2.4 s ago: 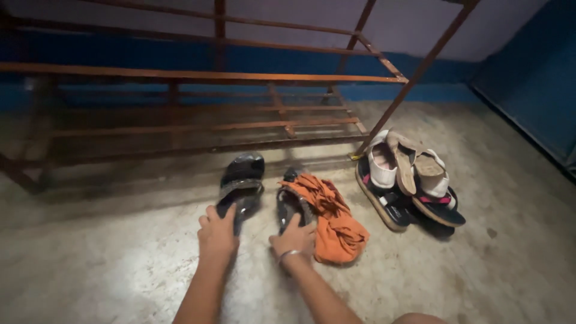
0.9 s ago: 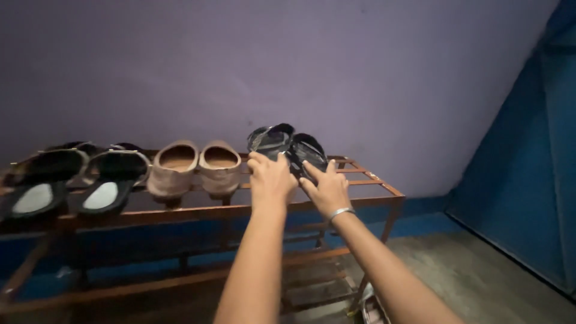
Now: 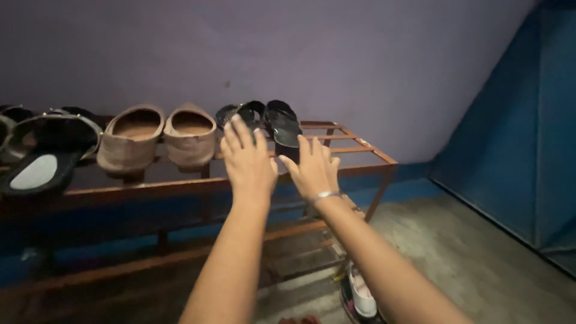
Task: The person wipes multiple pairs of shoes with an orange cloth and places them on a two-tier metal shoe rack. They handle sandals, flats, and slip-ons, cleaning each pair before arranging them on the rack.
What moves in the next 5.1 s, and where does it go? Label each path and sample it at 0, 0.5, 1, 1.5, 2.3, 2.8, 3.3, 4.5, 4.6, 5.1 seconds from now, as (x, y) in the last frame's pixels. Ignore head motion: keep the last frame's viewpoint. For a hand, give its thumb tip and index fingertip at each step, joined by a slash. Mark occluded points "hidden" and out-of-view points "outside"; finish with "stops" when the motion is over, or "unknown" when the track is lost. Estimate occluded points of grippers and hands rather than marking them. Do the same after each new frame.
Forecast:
orange cloth: outside outside outside outside outside outside outside outside (329, 319) outside
white loafer: (369, 291) (369, 291) (369, 291) (368, 286) outside outside outside stops
white loafer: (426, 308) (426, 308) (426, 308) (426, 292) outside outside outside stops
beige sandal: (387, 287) (387, 287) (387, 287) (387, 278) (319, 317) outside outside stops
beige sandal: (412, 297) (412, 297) (412, 297) (412, 291) (351, 323) outside outside outside outside outside
left hand: (267, 158)/(250, 133) (341, 291)/(344, 264) outside/(373, 300) (393, 321)/(394, 308) outside outside outside outside outside outside
right hand: (283, 159)/(301, 137) (347, 295)/(349, 282) (385, 311)/(393, 292) (406, 312)/(411, 297) outside outside outside outside outside outside

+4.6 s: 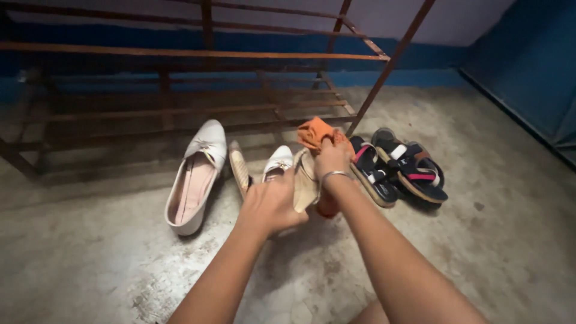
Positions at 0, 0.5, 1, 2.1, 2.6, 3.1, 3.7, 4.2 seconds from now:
orange cloth: (320, 140) (310, 162) (308, 158) (233, 179) (327, 135) (277, 143) (240, 159) (232, 190)
white loafer: (195, 177) (195, 177) (195, 177) (195, 177) (195, 177) (188, 190) (189, 188) (189, 183)
beige sandal: (239, 171) (239, 171) (239, 181) (235, 150) (316, 193) (303, 190) stops
left hand: (303, 215)/(289, 170) (320, 189)/(300, 183) (280, 201)/(272, 181) (247, 173)/(247, 169) (319, 191)/(315, 187) (230, 180)/(227, 169) (199, 207)/(212, 196) (204, 206)/(208, 206)
right hand: (319, 154)/(328, 141) (315, 152)/(312, 145) (316, 149)/(320, 142) (246, 176)/(234, 169) (341, 140)/(339, 132) (291, 151)/(293, 137) (230, 164)/(229, 141) (211, 178)/(219, 173)

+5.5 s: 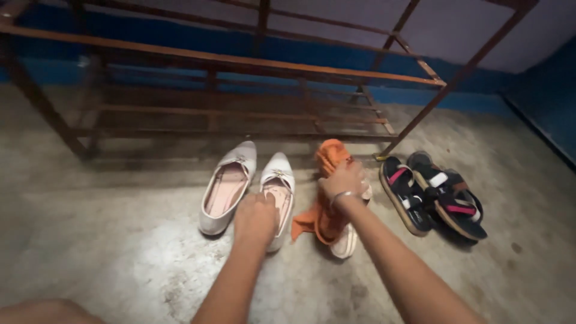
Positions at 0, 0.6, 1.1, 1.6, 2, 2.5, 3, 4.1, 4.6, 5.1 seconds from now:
orange cloth: (331, 184) (300, 183) stops
white loafer: (228, 187) (226, 178) (245, 111) (275, 2) outside outside (267, 1) stops
white loafer: (276, 193) (275, 194) (395, 56) (345, 26) (300, 6) (300, 17) (316, 15) stops
beige sandal: (347, 229) (347, 229) (347, 229) (347, 229) (347, 229) (347, 229) (347, 229) (369, 180) outside outside
beige sandal: hidden hidden hidden hidden hidden hidden hidden (384, 200) outside outside
left hand: (272, 208)/(268, 202) (233, 214)/(236, 205) (363, 67)/(343, 49) (331, 24)/(323, 25) (287, 27)/(280, 28) (282, 31)/(269, 6) (354, 189)/(356, 181) (355, 208)/(353, 172) outside outside
right hand: (322, 180)/(345, 158) (288, 235)/(290, 218) (409, 58)/(431, 48) (350, 48)/(371, 37) (307, 30)/(317, 26) (300, 43)/(320, 21) (361, 186)/(368, 172) (363, 208)/(382, 198) outside outside

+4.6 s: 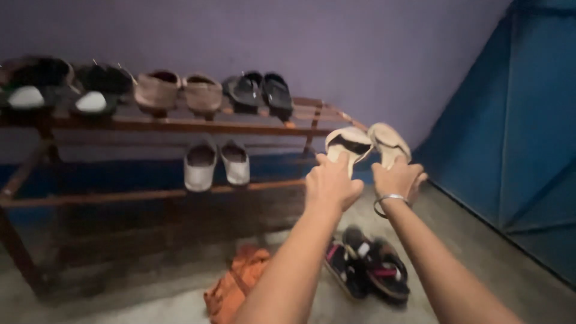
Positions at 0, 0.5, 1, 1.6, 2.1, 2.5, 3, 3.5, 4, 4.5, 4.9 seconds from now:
orange cloth: (236, 286) (236, 286) (236, 286) (236, 286) (236, 286) (236, 286) (236, 286) (236, 286) outside (232, 322) (276, 271)
beige sandal: (347, 150) (316, 80) (306, 96) (306, 103) hidden hidden hidden hidden hidden hidden hidden
beige sandal: (390, 147) (353, 93) (335, 105) (334, 111) hidden hidden hidden hidden hidden hidden hidden
black sandal with pink strap: (345, 269) (345, 269) (345, 269) (345, 269) (345, 269) (345, 269) (349, 275) (292, 285) (234, 309) (229, 302) (224, 297)
black sandal with pink strap: (379, 268) (379, 268) (379, 268) (379, 268) (379, 268) (388, 275) (385, 277) (327, 293) (259, 298) stops
black slide with brown strap: (354, 237) (354, 237) (354, 237) (354, 237) (354, 237) (354, 237) (364, 243) (328, 258) (260, 258) stops
black slide with brown strap: (387, 253) (387, 253) (387, 253) (387, 253) (387, 253) (387, 253) (395, 255) (357, 282) (288, 294) stops
left hand: (355, 181)/(342, 159) (333, 103)/(315, 94) (320, 111)/(302, 101) (311, 162)/(313, 135) (308, 254)/(310, 230) (381, 284)/(378, 261) (369, 274)/(376, 264) (305, 296)/(317, 280) (210, 307)/(221, 284) (229, 285)/(231, 283) (254, 319)/(234, 301)
right hand: (375, 168)/(396, 159) (347, 111)/(366, 104) (339, 121)/(346, 115) (331, 148)/(344, 135) (333, 250)/(344, 235) (383, 268)/(397, 256) (380, 269)/(392, 257) (322, 293)/(345, 272) (253, 289)/(258, 274) (232, 304)/(232, 274) (281, 268)/(285, 251)

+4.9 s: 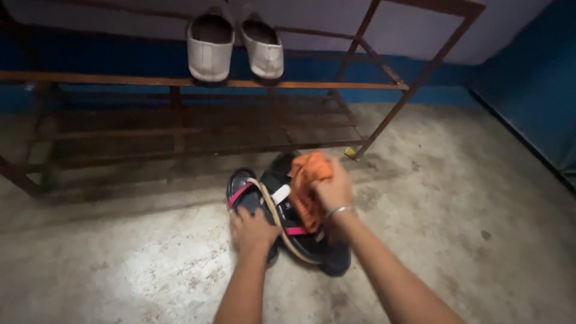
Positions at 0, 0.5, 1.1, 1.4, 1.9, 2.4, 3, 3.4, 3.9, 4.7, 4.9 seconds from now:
orange cloth: (309, 184) (286, 199) (248, 195) (224, 200) (272, 220) (332, 195) (322, 166) (272, 185) (291, 185) (314, 216) (314, 216)
black sandal with pink strap: (249, 207) (197, 226) (200, 220) (201, 231) (207, 217) (208, 222) (208, 222) (208, 222) (208, 222) (193, 212) (194, 208)
black sandal with pink strap: (292, 219) (292, 219) (292, 219) (292, 219) (295, 216) (297, 213) (267, 228) (243, 228) (245, 218) (232, 214) (228, 210)
left hand: (280, 230)/(258, 209) (190, 237)/(193, 208) (215, 235)/(184, 203) (208, 231)/(182, 203) (194, 234)/(180, 206) (287, 194)/(290, 179) (280, 237)/(265, 229) (259, 235)/(236, 220) (256, 234)/(234, 217) (196, 265)/(181, 207) (188, 254)/(185, 212)
right hand: (315, 181)/(322, 162) (272, 192)/(267, 170) (241, 185)/(238, 171) (212, 209)/(199, 199) (269, 188)/(266, 185) (349, 166)/(344, 156) (339, 166)/(340, 144) (276, 209)/(264, 187) (296, 190)/(294, 185) (203, 252)/(235, 211) (192, 261)/(222, 220)

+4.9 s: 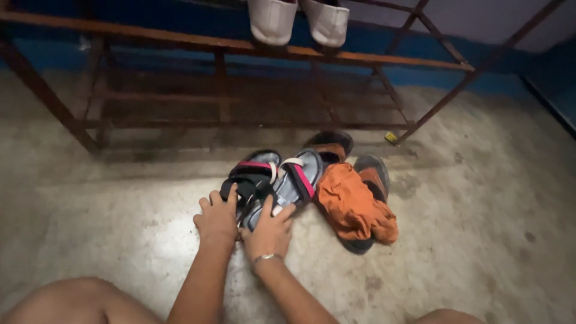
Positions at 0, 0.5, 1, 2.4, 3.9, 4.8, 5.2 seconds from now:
orange cloth: (355, 203) (355, 203) (355, 203) (355, 203) hidden (344, 221) (339, 163)
black sandal with pink strap: (248, 183) (260, 171) (327, 99) outside outside hidden hidden
black sandal with pink strap: (288, 187) (307, 196) hidden outside outside hidden hidden
black slide with brown strap: (328, 148) (328, 148) (328, 148) (328, 148) (328, 148) (327, 161) (313, 179)
left hand: (235, 226)/(234, 185) (277, 183)/(249, 163) (342, 112)/(296, 86) (73, 5)/outside (97, 4)/outside (328, 192)/(322, 163) (318, 200)/(303, 166)
right hand: (241, 233)/(271, 196) (285, 210)/(303, 195) (414, 117)/(415, 119) (119, 31)/(138, 14) outside (352, 216)/(349, 198) (350, 158)/(354, 145)

